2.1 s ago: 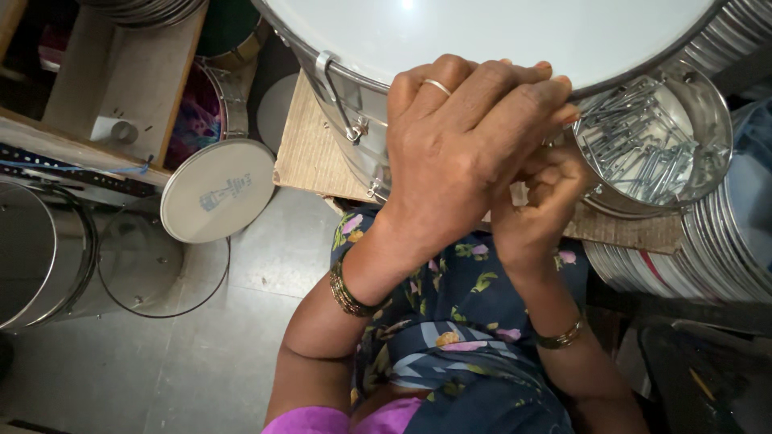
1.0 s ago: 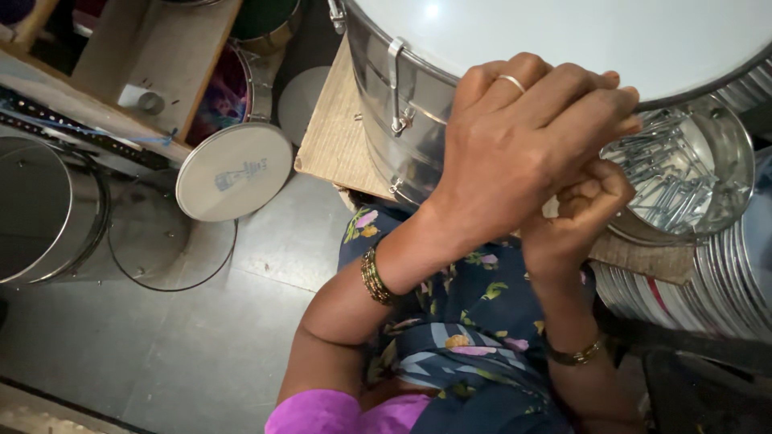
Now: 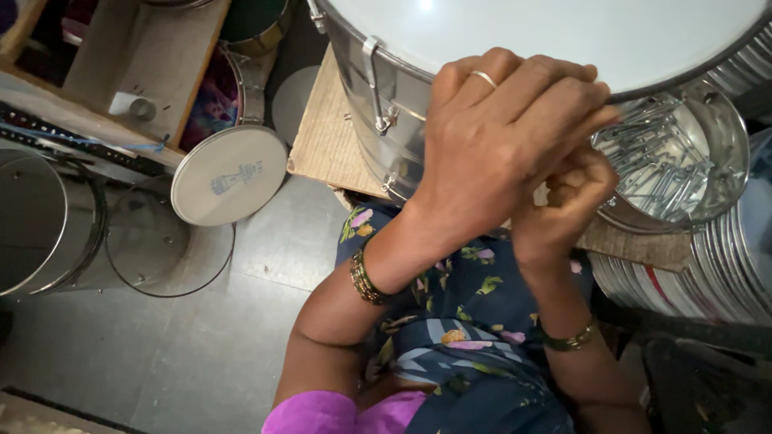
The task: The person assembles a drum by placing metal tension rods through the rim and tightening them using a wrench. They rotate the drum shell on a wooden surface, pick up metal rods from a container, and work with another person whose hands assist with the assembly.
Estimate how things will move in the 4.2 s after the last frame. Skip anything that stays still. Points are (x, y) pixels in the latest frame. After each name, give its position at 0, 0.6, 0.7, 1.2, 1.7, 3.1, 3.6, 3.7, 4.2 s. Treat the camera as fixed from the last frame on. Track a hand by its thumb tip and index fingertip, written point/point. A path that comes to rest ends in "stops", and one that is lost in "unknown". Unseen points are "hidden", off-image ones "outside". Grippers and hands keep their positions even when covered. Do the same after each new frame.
left hand: (611, 112)/(596, 90) (608, 111)/(585, 90) (608, 111)/(587, 89) (615, 106)/(591, 87) (392, 121)/(369, 93) (397, 137)/(351, 112) (395, 141)/(323, 108) (394, 144)/(306, 111) (391, 144)/(299, 114)
right hand: (513, 169)/(571, 157) (512, 174)/(568, 161) (515, 172)/(565, 160) (514, 167)/(559, 150) (595, 169)/(627, 165) (388, 95)/(346, 49) (386, 98)/(346, 53) (387, 96)/(343, 55) (377, 96)/(335, 55)

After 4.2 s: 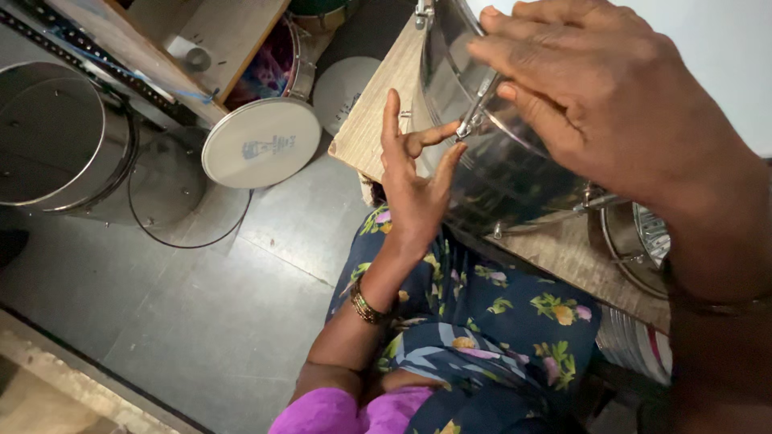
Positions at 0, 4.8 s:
left hand: (462, 144)/(389, 92) (428, 41)/(430, 18)

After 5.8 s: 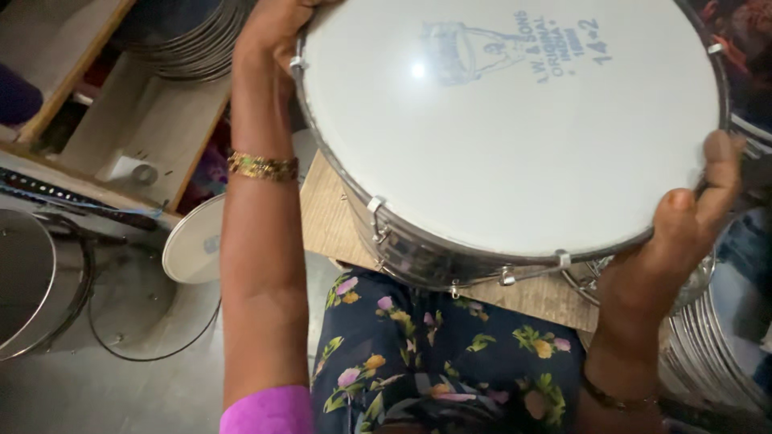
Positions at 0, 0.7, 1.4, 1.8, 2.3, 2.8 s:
large steel drum with white heads: (507, 127) (536, 152) (513, 160) stops
left hand: outside (354, 148)/(318, 63) (450, 317)/(438, 267) (489, 304)/(490, 263) (492, 289)/(492, 257) (482, 284)/(485, 251)
right hand: (670, 197)/(708, 142) (673, 196)/(684, 162) (617, 281)/(607, 277) (460, 284)/(434, 272) (458, 275)/(428, 257) (456, 282)/(447, 287)

